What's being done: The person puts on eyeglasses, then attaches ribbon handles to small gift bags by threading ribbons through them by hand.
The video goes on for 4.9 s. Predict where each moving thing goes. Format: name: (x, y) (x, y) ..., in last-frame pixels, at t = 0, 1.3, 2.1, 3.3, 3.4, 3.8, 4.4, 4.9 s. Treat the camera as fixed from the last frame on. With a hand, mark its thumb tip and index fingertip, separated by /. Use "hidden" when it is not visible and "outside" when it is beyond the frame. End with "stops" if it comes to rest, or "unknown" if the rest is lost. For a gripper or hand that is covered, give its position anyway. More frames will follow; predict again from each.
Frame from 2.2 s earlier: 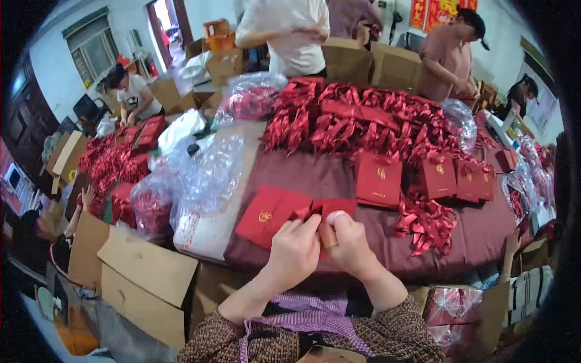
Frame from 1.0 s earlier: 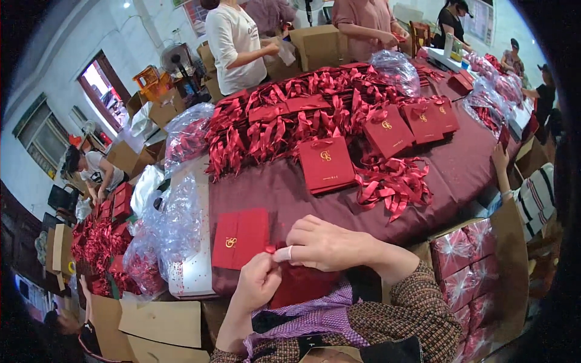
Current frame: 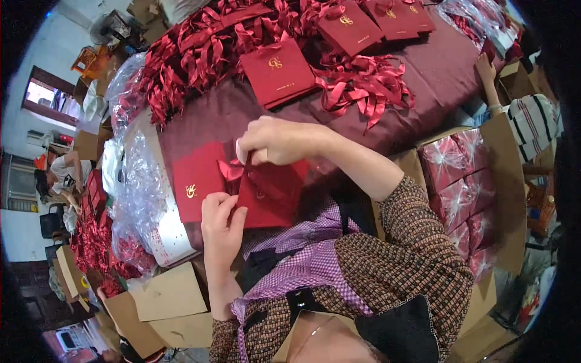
red gift bag with gold logo: (271, 192) (254, 159) (253, 160) (260, 156) (257, 157) (264, 165) (294, 224) (281, 208)
red satin ribbon: (232, 170) (232, 156) (236, 155) (242, 149) (243, 149) (245, 163) (272, 231) (220, 189)
left hand: (241, 206)/(235, 199) (223, 178)/(224, 173) (230, 187)/(227, 174) (229, 191)/(230, 180) (229, 194)/(231, 182) (238, 203)/(239, 197) (250, 227)/(250, 224) (206, 199)/(210, 191)
right hand: (255, 164)/(248, 160) (259, 185)/(253, 178) (247, 185)/(247, 177) (245, 186)/(250, 180) (246, 187)/(251, 182) (254, 201)/(257, 195) (264, 229)/(265, 222) (254, 188)/(256, 185)

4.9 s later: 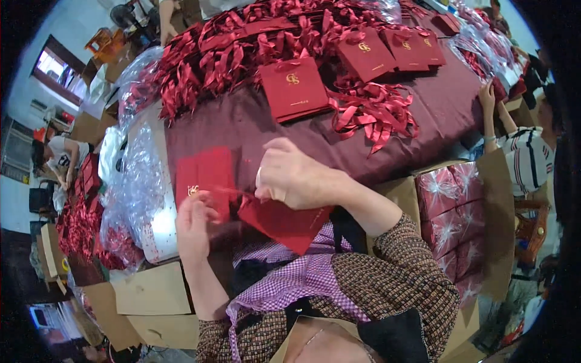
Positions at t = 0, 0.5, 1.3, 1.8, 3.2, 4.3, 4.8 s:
red gift bag with gold logo: (286, 218) (264, 187) (292, 86) stops
red gift bag with gold logo: (203, 180) (203, 180) (203, 180) (203, 180) (203, 180) (220, 189) (221, 193)
red satin ribbon: (227, 192) (239, 165) (289, 68) (286, 60) stops
red satin ribbon: hidden hidden hidden hidden (304, 138) (257, 183) (243, 179)
left hand: (209, 201)/(214, 193) (218, 185)/(230, 178) (211, 341)/(231, 328) (209, 350)/(231, 334) (261, 172)/(261, 162) (190, 176)/(182, 176) (191, 180)/(182, 175)
right hand: (262, 196)/(263, 193) (306, 212)/(271, 180) (307, 110)/(298, 85) (343, 110)/(343, 97) (322, 129)/(302, 122) (258, 184)/(258, 179) (245, 182)/(247, 178)

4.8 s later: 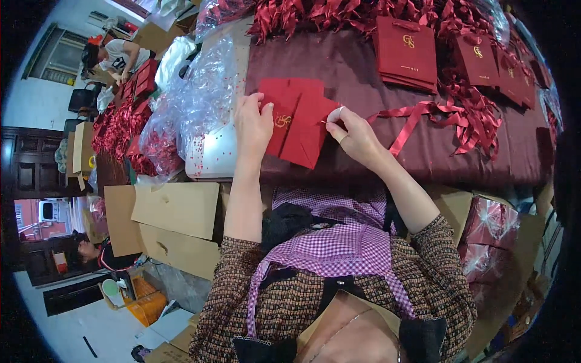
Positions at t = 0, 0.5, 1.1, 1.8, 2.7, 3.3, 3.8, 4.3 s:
red gift bag with gold logo: (296, 127) (302, 126) (313, 126) (326, 127) (335, 121) (338, 117) (345, 128) (347, 133)
red satin ribbon: (327, 122) (334, 114) (317, 115) (313, 104) (323, 110) (323, 110) (330, 111) (332, 111)
left hand: (268, 103)/(260, 95) (273, 108)/(265, 99) (286, 107)/(282, 99) (302, 112)/(296, 99) (308, 113)/(302, 99) (316, 116)/(313, 106) (317, 114)/(314, 100) (324, 120)/(321, 105)
right hand: (328, 126)/(332, 122) (338, 118)/(342, 114) (323, 119)/(324, 111) (320, 109)/(325, 104) (329, 117)/(335, 111) (332, 114)/(336, 109) (339, 116)/(343, 110) (340, 115)/(345, 111)

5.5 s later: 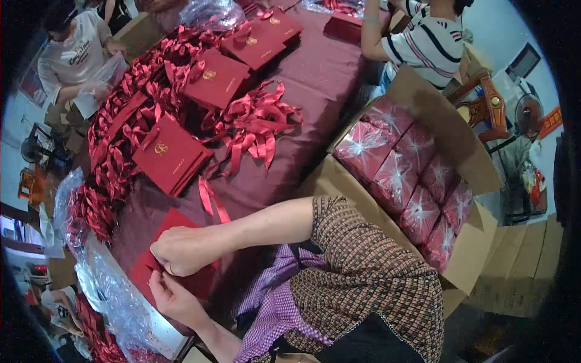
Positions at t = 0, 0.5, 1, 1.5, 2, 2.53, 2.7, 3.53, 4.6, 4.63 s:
red gift bag with gold logo: (186, 257) (187, 245) (195, 261) (203, 286) (206, 311) (197, 276) (196, 270) (181, 257) (174, 253) (174, 253)
red satin ribbon: hidden hidden hidden hidden hidden (165, 267) (162, 267) (158, 255) stops
left hand: (163, 274)/(154, 269) (168, 271)/(161, 261) (174, 286)/(168, 276) (175, 292)/(168, 276) (167, 297)/(171, 293) (180, 293)/(173, 289) (182, 287)/(176, 285) (167, 278)/(168, 279) (177, 278)/(173, 271) (177, 277)/(173, 271)
right hand: (174, 268)/(173, 259) (175, 263)/(174, 255) (181, 279)/(178, 271) (185, 302)/(170, 294) (201, 294)/(196, 289) (169, 251)/(169, 249) (162, 249)/(159, 246) (197, 232)/(186, 229) (188, 271)/(186, 268) (189, 271)/(187, 268)

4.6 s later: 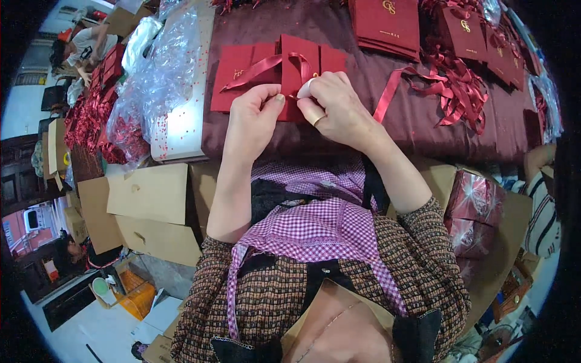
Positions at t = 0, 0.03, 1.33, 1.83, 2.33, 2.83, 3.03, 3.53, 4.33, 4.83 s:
red gift bag with gold logo: (310, 77) (311, 77) (315, 82) (319, 85) (318, 84) (319, 78) (323, 81) (325, 86) (319, 116) (331, 181)
red satin ribbon: (289, 58) (289, 58) (294, 63) (297, 64) (287, 71) (290, 73) (292, 72) (301, 74) (310, 96) (327, 181)
left hand: (280, 97)/(280, 88) (280, 97)/(281, 88) (287, 103)/(286, 96) (285, 100)/(285, 93) (293, 104)/(291, 97) (304, 107)/(301, 99) (304, 109)/(304, 100) (301, 122)/(302, 112) (297, 145)/(296, 137) (293, 165)/(296, 161)
right hand: (304, 105)/(306, 101) (305, 106)/(308, 102) (309, 105)/(310, 102) (315, 112)/(319, 112) (313, 110)/(317, 108) (314, 118)/(317, 106) (321, 111)/(326, 106) (322, 124)/(326, 121) (320, 152)/(319, 133) (311, 179)/(321, 155)

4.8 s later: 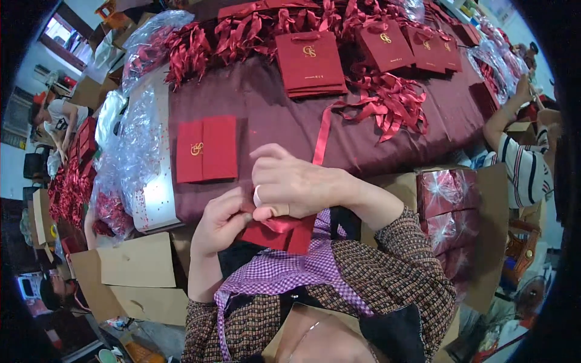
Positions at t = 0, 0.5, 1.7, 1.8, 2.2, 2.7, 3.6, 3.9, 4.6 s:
red gift bag with gold logo: (283, 222) (268, 203) (243, 163) (244, 163) (243, 165) (252, 175) (254, 176) (254, 178) (264, 201)
red satin ribbon: (280, 223) (235, 171) hidden hidden hidden hidden hidden hidden hidden
red satin ribbon: (324, 130) (324, 130) (325, 121) (331, 123) (298, 125) (302, 123) (320, 128) (322, 132) (311, 197)
left hand: (250, 217)/(252, 213) (196, 160)/(204, 159) (212, 163)/(212, 153) (215, 163)/(214, 153) (218, 161)/(212, 154) (223, 166)/(217, 155) (213, 178)/(215, 162) (208, 185)/(212, 177) (169, 173)/(171, 172)
right hand: (262, 225)/(267, 203) (256, 175)/(268, 169) (300, 157)/(299, 150) (282, 154)/(280, 146) (234, 155)/(232, 147) (231, 159)/(232, 154) (236, 170)/(240, 165) (236, 185)/(229, 172) (251, 180)/(246, 178)

